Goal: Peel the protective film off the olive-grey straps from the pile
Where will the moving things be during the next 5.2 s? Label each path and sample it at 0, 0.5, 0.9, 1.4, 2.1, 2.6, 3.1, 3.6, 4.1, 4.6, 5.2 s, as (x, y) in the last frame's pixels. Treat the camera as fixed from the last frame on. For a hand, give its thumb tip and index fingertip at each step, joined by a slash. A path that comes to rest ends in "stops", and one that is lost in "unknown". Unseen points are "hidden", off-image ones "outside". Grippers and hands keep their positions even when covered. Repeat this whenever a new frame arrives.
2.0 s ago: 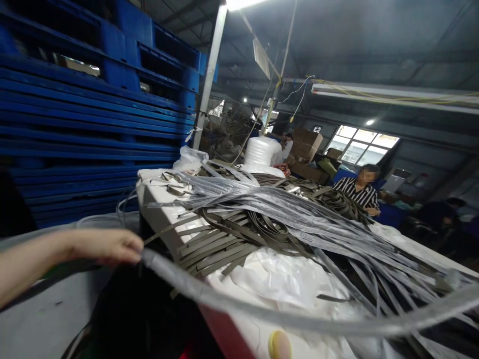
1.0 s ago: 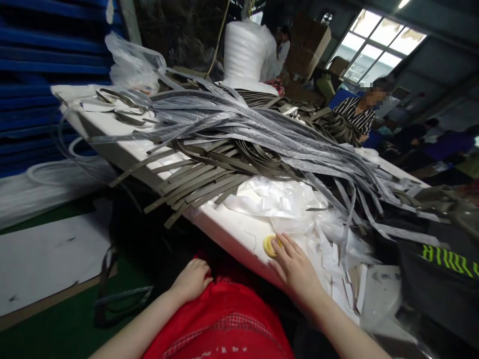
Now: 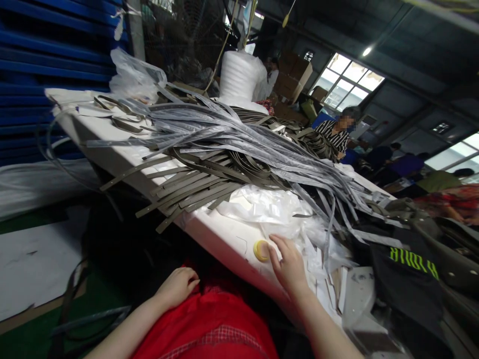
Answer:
translucent plastic film sleeve: hidden (257, 212) (251, 220) (197, 289) (168, 344) (177, 312) (195, 308) (191, 278) (182, 276) (195, 281) (203, 289)
left hand: (198, 280)/(198, 285) (196, 278)/(198, 283) (197, 273)/(199, 277) (172, 259)/(165, 274) outside/(152, 316) (85, 350)/(81, 353) (202, 322)/(198, 321) (201, 290)/(196, 295) (161, 278)/(183, 275) (190, 295)/(207, 291) (197, 304)/(212, 304)
right hand: (271, 246)/(267, 237) (259, 212)/(256, 211) (265, 223)/(270, 234) (241, 338)/(240, 328) (199, 345)/(204, 346) (243, 324)/(248, 323) (198, 316)/(194, 311) (196, 281)/(201, 285) (203, 268)/(200, 272) (206, 270)/(206, 267) (212, 277)/(214, 278)

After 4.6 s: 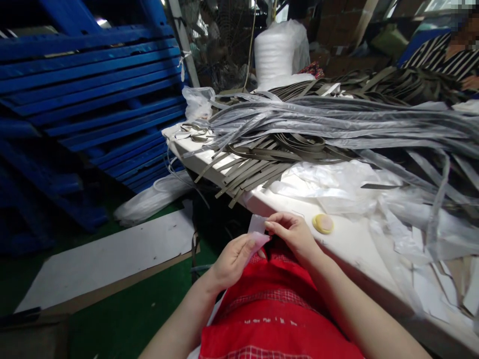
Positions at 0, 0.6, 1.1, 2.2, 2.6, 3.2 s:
left hand: (255, 240)/(268, 243) (260, 246)/(273, 252) (261, 245)/(273, 249) (254, 240)/(265, 257) (247, 233)/(255, 237) (263, 245)/(266, 254)
right hand: (264, 226)/(264, 226) (268, 229)/(272, 233) (269, 228)/(274, 229) (261, 238)/(269, 242) (261, 236)/(260, 237) (259, 238)/(269, 246)

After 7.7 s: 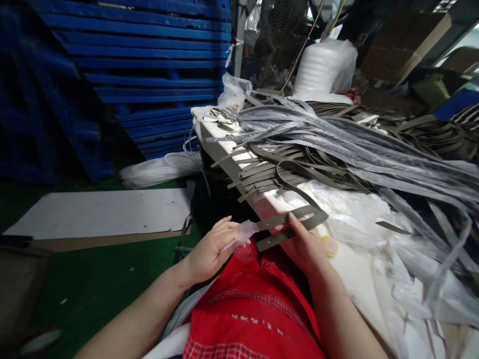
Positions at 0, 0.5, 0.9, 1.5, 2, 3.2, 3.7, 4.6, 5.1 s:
translucent plastic film sleeve: (241, 234) (226, 234) (225, 233) (237, 240) (246, 242) (257, 247) (258, 247) (249, 243) (251, 241)
pair of olive-grey straps: (307, 204) (321, 208) (327, 210) (329, 206) (329, 203) (316, 220) (317, 221) (295, 215) (297, 223)
left hand: (242, 244)/(249, 249) (227, 237)/(232, 246) (226, 241)/(231, 249) (234, 253)/(241, 263) (247, 251)/(254, 262) (259, 252)/(260, 269) (260, 252)/(262, 268) (257, 242)/(261, 258) (258, 238)/(261, 256)
right hand: (289, 215)/(278, 214) (331, 209)/(319, 214) (334, 210)/(322, 210) (336, 205)/(321, 206) (313, 211)/(309, 208) (330, 213)/(302, 223) (340, 215)/(305, 224) (276, 223)/(272, 232) (258, 236)/(254, 243)

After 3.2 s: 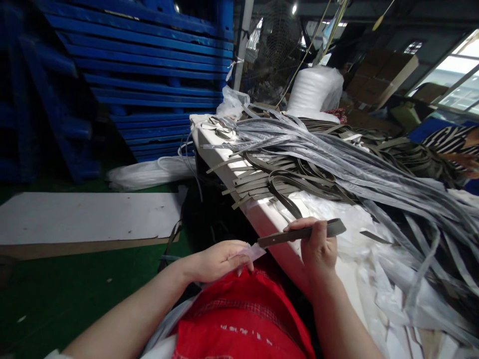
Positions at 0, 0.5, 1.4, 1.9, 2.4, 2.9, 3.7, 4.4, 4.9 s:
translucent plastic film sleeve: (251, 253) (252, 253) (243, 249) (245, 247) (229, 261) (244, 246) (230, 239) (236, 246) (238, 244)
pair of olive-grey straps: (307, 227) (308, 228) (287, 222) (289, 230) (287, 231) (289, 229) (292, 218) (278, 225) (278, 228)
left hand: (253, 257)/(252, 275) (253, 257)/(254, 274) (251, 248)/(253, 264) (252, 244)/(254, 263) (239, 224)/(241, 233) (251, 243)/(243, 256) (238, 238)/(235, 245) (239, 239)/(235, 249) (241, 239)/(239, 249)
right hand: (319, 221)/(293, 230) (327, 222)/(296, 230) (270, 230)/(265, 238) (252, 243)/(247, 249) (264, 240)/(254, 243) (269, 232)/(264, 232) (301, 202)/(280, 202) (286, 204)/(276, 217) (299, 204)/(289, 214)

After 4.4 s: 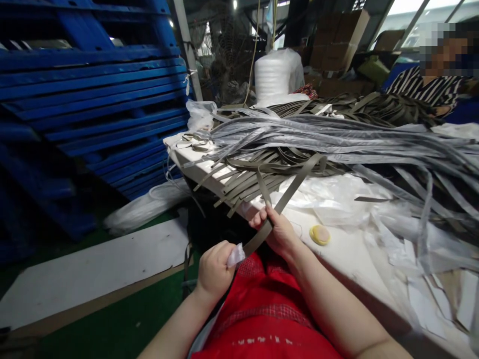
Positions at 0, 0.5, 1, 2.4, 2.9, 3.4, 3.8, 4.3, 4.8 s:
translucent plastic film sleeve: (236, 256) (238, 254) (242, 238) (249, 238) (253, 234) (255, 243) (248, 239) (258, 213) (246, 209)
pair of olive-grey straps: (269, 222) (270, 226) (267, 223) (273, 228) (278, 230) (278, 236) (275, 231) (274, 220) (286, 177)
left hand: (236, 249)/(236, 259) (238, 247)/(240, 257) (244, 235)/(245, 246) (250, 234)/(251, 243) (255, 231)/(258, 240) (265, 239)/(265, 246) (258, 235)/(260, 241) (271, 211)/(272, 219) (306, 139)/(309, 156)
right hand: (270, 200)/(264, 216) (280, 196)/(275, 209) (259, 214)/(252, 233) (279, 205)/(267, 206) (267, 223)/(251, 220) (286, 212)/(266, 214) (265, 220)/(252, 225) (282, 188)/(272, 205) (338, 94)/(301, 132)

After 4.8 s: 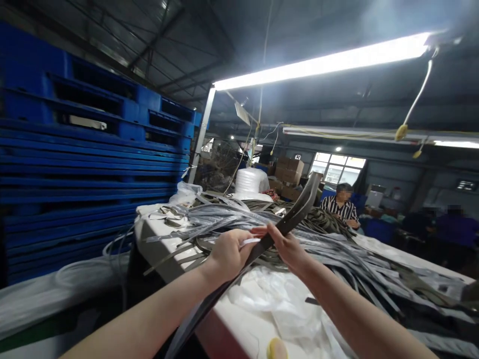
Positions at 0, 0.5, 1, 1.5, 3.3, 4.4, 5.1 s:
translucent plastic film sleeve: (210, 294) (217, 295) (213, 291) (202, 309) (188, 336) (231, 207) (204, 298)
pair of olive-grey straps: (243, 266) (247, 269) (234, 272) (229, 282) (208, 320) (234, 207) (219, 281)
left hand: (256, 241)/(259, 252) (274, 224)/(269, 241) (270, 206)/(265, 221) (265, 190)/(260, 207) (264, 234)/(255, 239) unknown
right hand: (268, 223)/(255, 235) (290, 200)/(273, 213) (287, 173)/(271, 187) (285, 160)/(279, 178) (270, 207)/(271, 213) (321, 224)/(326, 223) (238, 252)/(233, 255)

